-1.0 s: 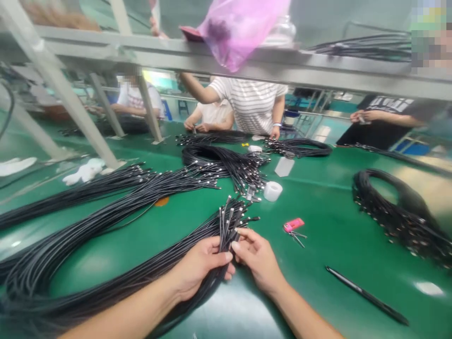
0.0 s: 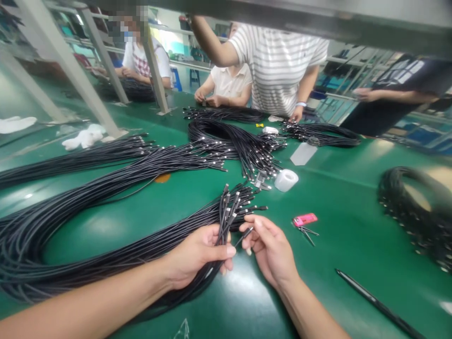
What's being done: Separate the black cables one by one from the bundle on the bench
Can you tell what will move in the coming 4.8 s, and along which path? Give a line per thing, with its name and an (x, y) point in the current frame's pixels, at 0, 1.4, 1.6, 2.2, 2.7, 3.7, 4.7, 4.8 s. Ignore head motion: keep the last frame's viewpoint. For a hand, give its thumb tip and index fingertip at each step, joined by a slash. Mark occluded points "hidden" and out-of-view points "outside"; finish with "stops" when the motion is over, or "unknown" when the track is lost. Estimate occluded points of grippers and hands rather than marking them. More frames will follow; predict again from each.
single black cable: (247, 233) (246, 230) (243, 230) (251, 233) (242, 247) (258, 267) (285, 306) (285, 306)
left hand: (241, 251)/(235, 246) (240, 248)/(234, 241) (238, 245)/(230, 238) (236, 254)/(227, 243) (236, 260)/(236, 247) (238, 245)/(232, 238) (239, 264)/(231, 256) (241, 260)/(231, 255)
right hand: (256, 220)/(246, 218) (236, 237)/(236, 226) (250, 224)/(242, 218) (257, 224)/(247, 222) (242, 239)/(234, 233) (257, 232)/(246, 231) (263, 215)/(253, 215) (263, 214)/(254, 212)

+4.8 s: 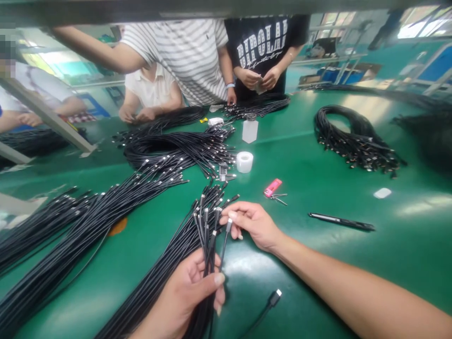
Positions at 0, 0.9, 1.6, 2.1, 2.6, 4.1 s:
bunch of black cables: (209, 256) (209, 252) (203, 247) (217, 254) (212, 251) (212, 265)
left hand: (226, 271)/(219, 269) (225, 264)/(216, 253) (215, 258)/(212, 250) (229, 275)/(221, 260) (226, 268)/(217, 256) (229, 277)/(217, 259)
right hand: (228, 214)/(222, 214) (228, 210)/(224, 215) (225, 213)/(222, 217) (229, 209)/(222, 217) (232, 207)/(227, 218) (223, 243)/(222, 231)

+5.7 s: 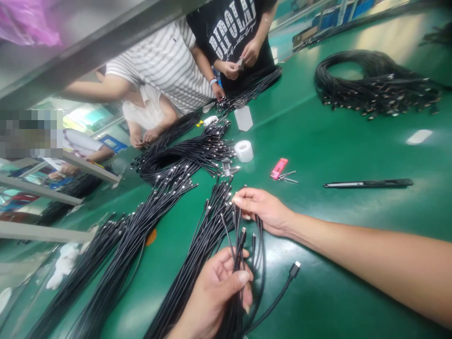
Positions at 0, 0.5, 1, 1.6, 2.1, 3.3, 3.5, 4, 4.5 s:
bunch of black cables: (238, 258) (226, 257) (213, 249) (216, 248) (217, 247) (219, 251) (219, 251) (221, 248) (220, 254)
left hand: (249, 271)/(248, 257) (239, 267)/(235, 258) (226, 248)/(221, 253) (226, 251)/(225, 257) (226, 249)/(227, 253) (234, 255)/(227, 253) (234, 255)/(227, 253) (226, 250)/(230, 249) (233, 256)/(228, 251)
right hand: (234, 201)/(235, 204) (237, 194)/(238, 199) (237, 195)/(236, 198) (236, 192)/(244, 201) (238, 190)/(240, 201) (232, 200)/(235, 209) (232, 200)/(236, 210) (235, 195)/(237, 209) (230, 226)/(229, 226)

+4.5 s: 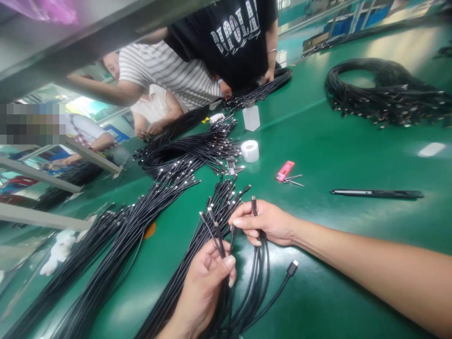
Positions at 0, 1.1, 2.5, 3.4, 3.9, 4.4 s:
bunch of black cables: (222, 252) (223, 252) (238, 274) (248, 278) (249, 280) (253, 280)
left hand: (236, 255)/(230, 250) (234, 252)/(230, 254) (239, 258)/(237, 251) (242, 260)/(238, 255) (244, 267)/(236, 260) (245, 270)/(240, 258)
right hand: (235, 224)/(233, 225) (234, 223)/(242, 225) (230, 230)/(243, 230) (233, 218)/(237, 226) (234, 220)/(231, 229) (232, 224)/(235, 224)

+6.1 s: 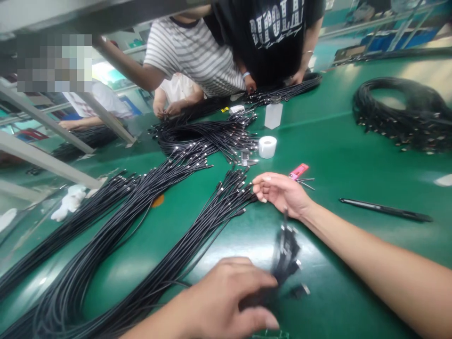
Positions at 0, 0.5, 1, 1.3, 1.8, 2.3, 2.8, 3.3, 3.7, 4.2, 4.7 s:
bunch of black cables: (277, 275) (288, 311) stops
bunch of black cables: (210, 220) (210, 220) (205, 213) (190, 211) (231, 224) (224, 223) (223, 221) (224, 220) (228, 223) stops
left hand: (279, 330)/(281, 289) (223, 233)/(207, 198) (211, 216)/(203, 213) (207, 212)/(194, 213) (249, 231)/(249, 230) (235, 228)/(234, 222) (234, 224)/(231, 227) (235, 222)/(233, 226) (239, 229)/(238, 227) (243, 234)/(238, 230) (241, 233)/(236, 231)
right hand: (263, 180)/(255, 183) (245, 258)/(235, 262) (248, 261)/(237, 263) (246, 260)/(237, 259) (242, 215)/(231, 214) (246, 201)/(241, 200) (250, 192)/(246, 191) (250, 192)/(250, 196) (250, 195)/(247, 198) (250, 193)/(245, 190) (263, 172)/(255, 189)

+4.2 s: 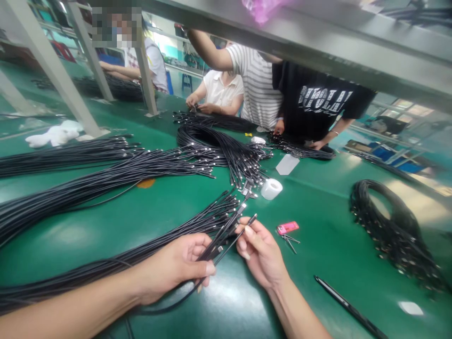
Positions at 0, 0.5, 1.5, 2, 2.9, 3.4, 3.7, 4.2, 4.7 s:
left hand: (221, 269)/(215, 259) (220, 266)/(213, 259) (218, 259)/(213, 257) (220, 262)/(212, 255) (219, 262)/(214, 258) (220, 263)/(215, 258) (221, 263)/(213, 259) (222, 267)/(213, 264) (223, 259)/(213, 258)
right hand: (246, 228)/(241, 221) (265, 214)/(249, 224) (249, 225)/(242, 221) (237, 234)/(233, 232) (233, 237)/(235, 239) (240, 229)/(235, 224) (245, 228)/(238, 220) (267, 214)/(256, 210) (268, 213)/(261, 222)

